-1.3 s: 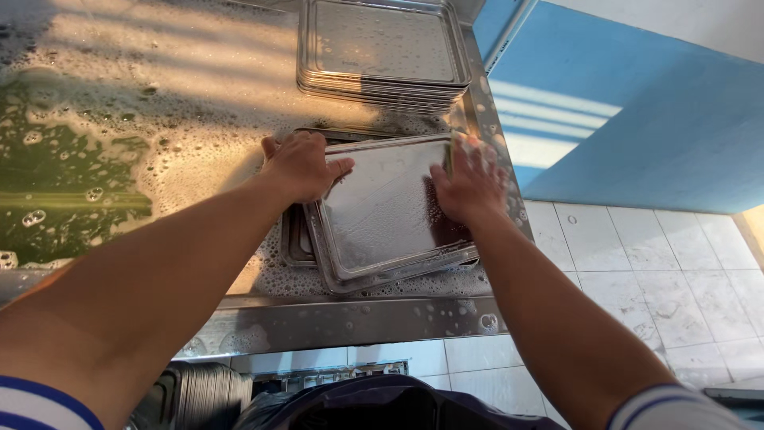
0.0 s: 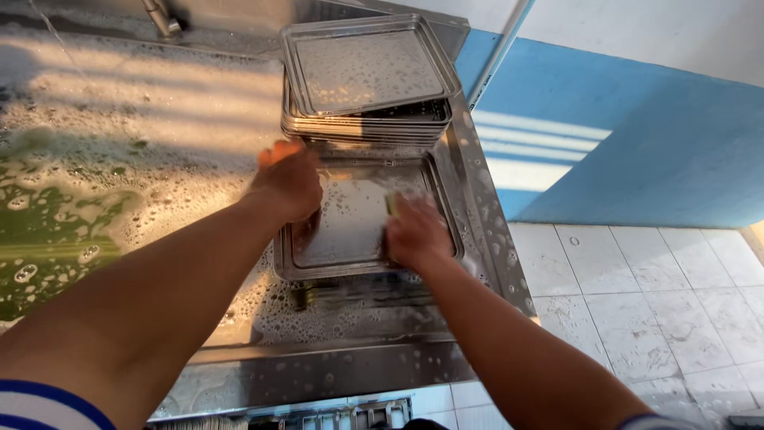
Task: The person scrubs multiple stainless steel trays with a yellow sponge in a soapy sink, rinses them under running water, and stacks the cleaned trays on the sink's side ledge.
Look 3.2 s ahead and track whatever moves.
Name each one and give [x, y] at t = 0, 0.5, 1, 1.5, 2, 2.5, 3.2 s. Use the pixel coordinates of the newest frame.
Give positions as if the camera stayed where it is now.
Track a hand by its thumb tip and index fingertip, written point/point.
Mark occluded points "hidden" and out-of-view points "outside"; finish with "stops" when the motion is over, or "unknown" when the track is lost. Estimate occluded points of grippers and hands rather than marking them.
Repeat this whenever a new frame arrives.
yellow sponge: [395, 205] [389, 182] [503, 242] [320, 253] [396, 253] [464, 253] [464, 253]
stainless steel tray: [362, 219] [349, 228] [392, 183] [360, 231] [365, 164] [376, 56] [358, 65]
stack of stainless steel trays: [368, 117] [368, 117] [368, 117] [368, 117] [368, 117] [368, 117] [357, 91]
left hand: [308, 188]/[303, 166] [290, 168]/[284, 152] [329, 195]/[316, 193] [309, 187]/[282, 172] [327, 133]/[272, 136] [329, 57]/[315, 18] [296, 102]/[283, 73]
right hand: [387, 220]/[391, 191] [374, 199]/[379, 169] [500, 228]/[503, 212] [331, 268]/[321, 243] [452, 171]/[463, 153] [461, 66]/[462, 71] [442, 106]/[449, 92]

